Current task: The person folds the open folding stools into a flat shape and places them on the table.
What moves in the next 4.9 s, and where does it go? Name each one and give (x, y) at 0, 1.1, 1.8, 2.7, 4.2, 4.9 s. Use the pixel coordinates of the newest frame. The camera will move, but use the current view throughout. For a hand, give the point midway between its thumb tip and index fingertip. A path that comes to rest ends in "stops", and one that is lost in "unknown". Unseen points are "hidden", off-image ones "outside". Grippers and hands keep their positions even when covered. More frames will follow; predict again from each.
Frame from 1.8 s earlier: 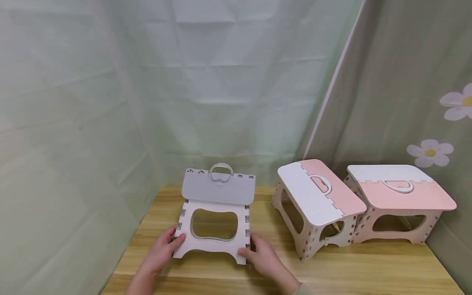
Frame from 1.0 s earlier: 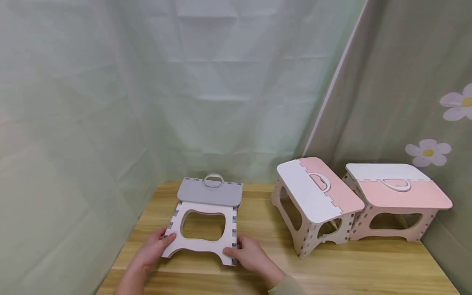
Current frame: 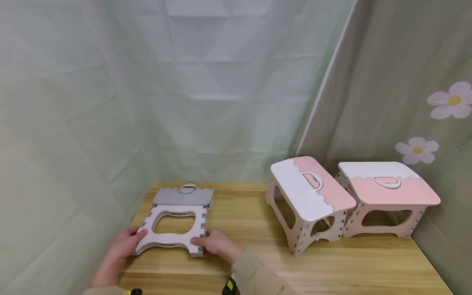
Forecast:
right hand: (186, 244) (189, 237) (189, 237) (208, 230) (293, 244) (299, 232)

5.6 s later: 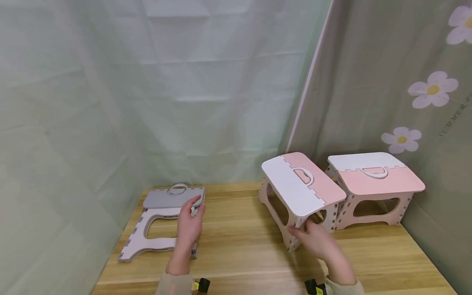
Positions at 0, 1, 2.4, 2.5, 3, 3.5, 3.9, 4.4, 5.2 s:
pink and white folding stool: (301, 197) (299, 199) (271, 200) (271, 200) (270, 200) (266, 200) stops
left hand: (193, 202) (196, 203) (229, 218) (229, 218) (229, 218) (230, 218) (229, 220) (232, 229) (232, 233)
right hand: (287, 225) (287, 227) (287, 220) (287, 219) (289, 216) (287, 214) (278, 222) (280, 227) (280, 227)

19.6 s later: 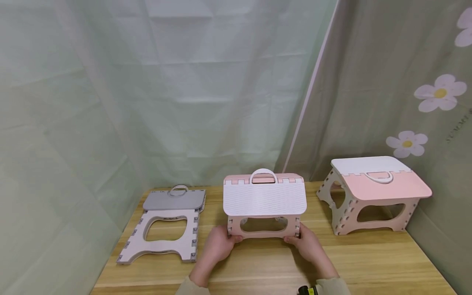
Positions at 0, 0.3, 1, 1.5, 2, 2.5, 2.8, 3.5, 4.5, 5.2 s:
left hand: (232, 237) (231, 237) (232, 237) (232, 237) (232, 237) (232, 237) (232, 237) (231, 238) (227, 225) (228, 228)

